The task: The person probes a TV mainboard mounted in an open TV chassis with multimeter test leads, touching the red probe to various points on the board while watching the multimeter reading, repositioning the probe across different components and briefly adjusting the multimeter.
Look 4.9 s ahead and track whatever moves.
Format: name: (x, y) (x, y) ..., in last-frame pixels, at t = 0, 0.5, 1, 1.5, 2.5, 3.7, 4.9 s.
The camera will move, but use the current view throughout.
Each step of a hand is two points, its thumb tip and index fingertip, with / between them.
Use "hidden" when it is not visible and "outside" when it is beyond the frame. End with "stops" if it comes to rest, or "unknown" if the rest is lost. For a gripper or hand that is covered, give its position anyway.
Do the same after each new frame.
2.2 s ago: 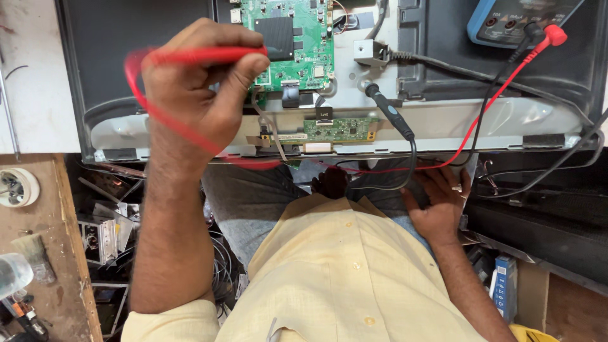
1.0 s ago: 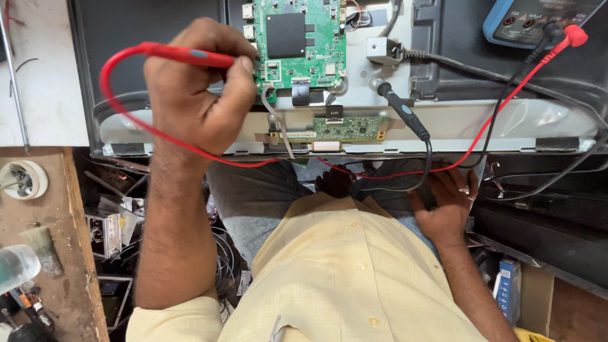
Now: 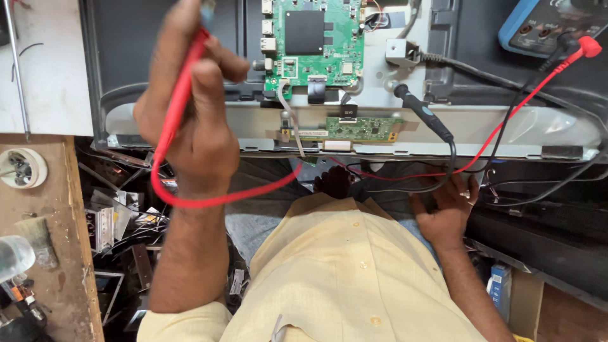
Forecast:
red multimeter test probe: (188, 68) (227, 120) (231, 112) (249, 115) (240, 83) (222, 22) (223, 16)
left hand: (215, 65)/(201, 19) (256, 102)/(244, 87) (262, 87)/(253, 82) (269, 92)/(266, 81) (266, 59)/(260, 55) (258, 16)/(251, 26) (255, 17)/(252, 23)

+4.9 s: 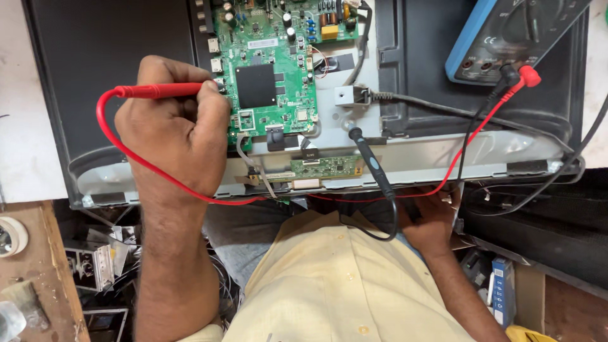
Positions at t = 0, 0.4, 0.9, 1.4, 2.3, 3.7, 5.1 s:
red multimeter test probe: (173, 90) (173, 89) (171, 95) (171, 71) (167, 47) (166, 45) (173, 55)
left hand: (205, 86)/(203, 90) (205, 85)/(203, 93) (203, 72)/(197, 74) (203, 54)/(201, 59) (197, 52)/(194, 52) (202, 52)/(197, 49) (209, 53)/(208, 54)

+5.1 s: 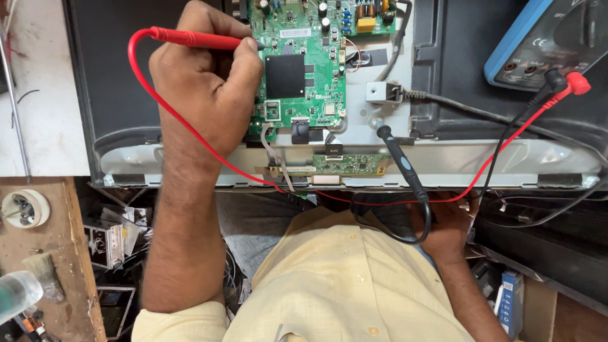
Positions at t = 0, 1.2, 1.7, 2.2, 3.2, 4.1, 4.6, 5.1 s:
red multimeter test probe: (207, 40) (219, 34) (226, 30) (224, 29) (223, 29) (206, 20) (222, 27) (230, 32)
left hand: (242, 40)/(241, 42) (252, 38)/(246, 39) (256, 39)/(247, 37) (251, 35)/(245, 38) (251, 38)/(244, 40) (244, 16)/(241, 17) (257, 22)/(255, 18) (260, 25)/(260, 20)

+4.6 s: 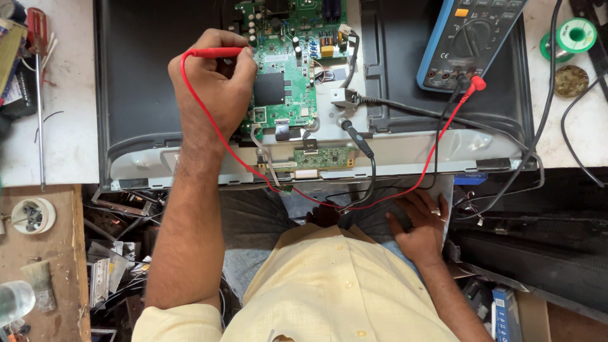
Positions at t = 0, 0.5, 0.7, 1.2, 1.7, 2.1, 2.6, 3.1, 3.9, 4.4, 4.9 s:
red multimeter test probe: (221, 52) (228, 55) (231, 56) (229, 53) (202, 91) (261, 219) (315, 217) (327, 230) (237, 278) (278, 251) (331, 251)
left hand: (247, 48)/(246, 46) (250, 50)/(250, 47) (250, 52)/(249, 46) (250, 50)/(249, 45) (236, 66)/(234, 60) (270, 230)/(267, 208) (301, 270)/(303, 247) (318, 283)/(330, 258) (264, 285)/(244, 285) (280, 265)/(280, 251) (291, 277)/(299, 256)
right hand: (389, 217)/(396, 203) (389, 218)/(397, 203) (390, 219)/(397, 204) (390, 219)/(397, 205) (390, 218)/(397, 204) (381, 213)/(384, 202) (336, 225)/(328, 212) (345, 244)/(344, 205) (350, 261)/(346, 242) (352, 252)/(346, 232) (340, 258)/(337, 242)

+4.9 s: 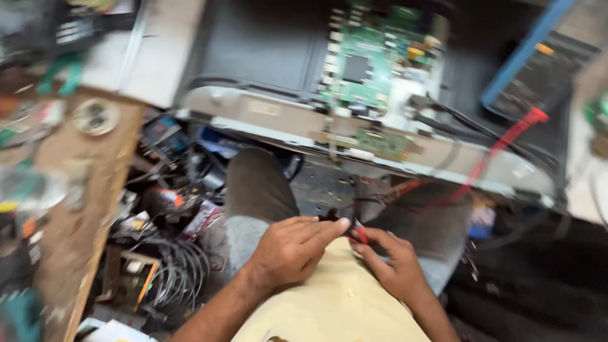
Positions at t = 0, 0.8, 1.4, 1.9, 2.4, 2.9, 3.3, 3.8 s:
red multimeter test probe: (359, 234) (344, 226) (344, 235) (330, 226) (268, 175) (335, 86) (335, 90) (323, 81)
left hand: (321, 243)/(342, 220) outside unknown
right hand: (358, 249)/(358, 233) (343, 238)/(342, 223) (346, 248)/(346, 233) (333, 246)/(346, 234) (397, 246)/(404, 233) (402, 247)/(414, 231) stops

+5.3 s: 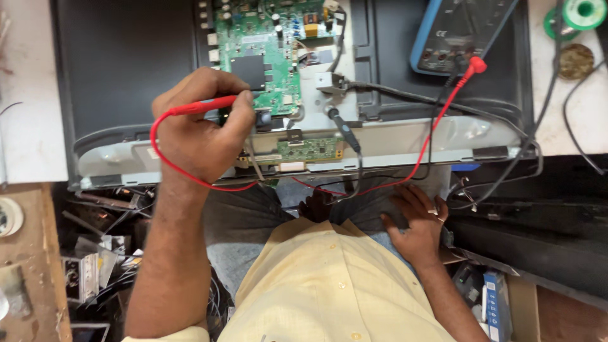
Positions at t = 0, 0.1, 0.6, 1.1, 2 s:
right hand: (384, 217)/(392, 200) (384, 218)/(392, 201) (383, 219)/(391, 200) (472, 142)/(487, 132) (472, 36)/(483, 22)

